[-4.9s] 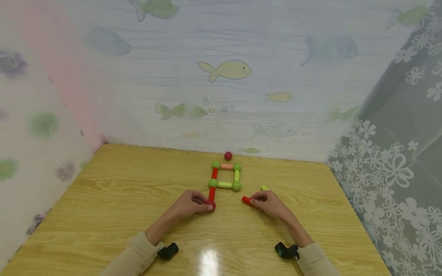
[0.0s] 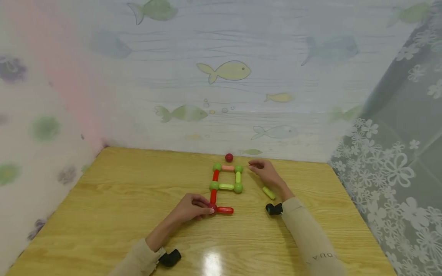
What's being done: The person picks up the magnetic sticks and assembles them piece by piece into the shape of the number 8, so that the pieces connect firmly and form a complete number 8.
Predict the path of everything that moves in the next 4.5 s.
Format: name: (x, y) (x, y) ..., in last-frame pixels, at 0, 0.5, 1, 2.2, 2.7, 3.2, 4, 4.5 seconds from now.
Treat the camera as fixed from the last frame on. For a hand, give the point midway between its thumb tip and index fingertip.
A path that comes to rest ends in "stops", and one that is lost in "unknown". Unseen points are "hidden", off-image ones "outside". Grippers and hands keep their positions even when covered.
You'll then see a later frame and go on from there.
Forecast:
red magnetic ball: (229, 157) (229, 160) (230, 161) (246, 189) (246, 211) (244, 214) (240, 215) (239, 214)
right hand: (247, 165) (231, 160) (228, 161) (244, 188) (244, 211) (243, 215) stops

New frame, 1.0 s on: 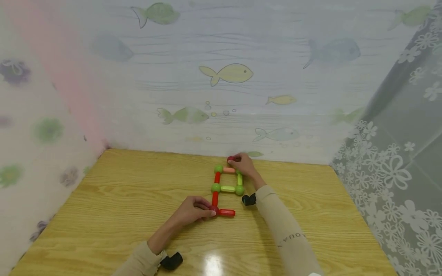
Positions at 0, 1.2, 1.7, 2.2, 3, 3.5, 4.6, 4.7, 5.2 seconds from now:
red magnetic ball: (231, 160) (246, 188) (245, 209) (243, 212) stops
right hand: (229, 160) (244, 186) (244, 209) (242, 213) (239, 214) (240, 213) (270, 192) stops

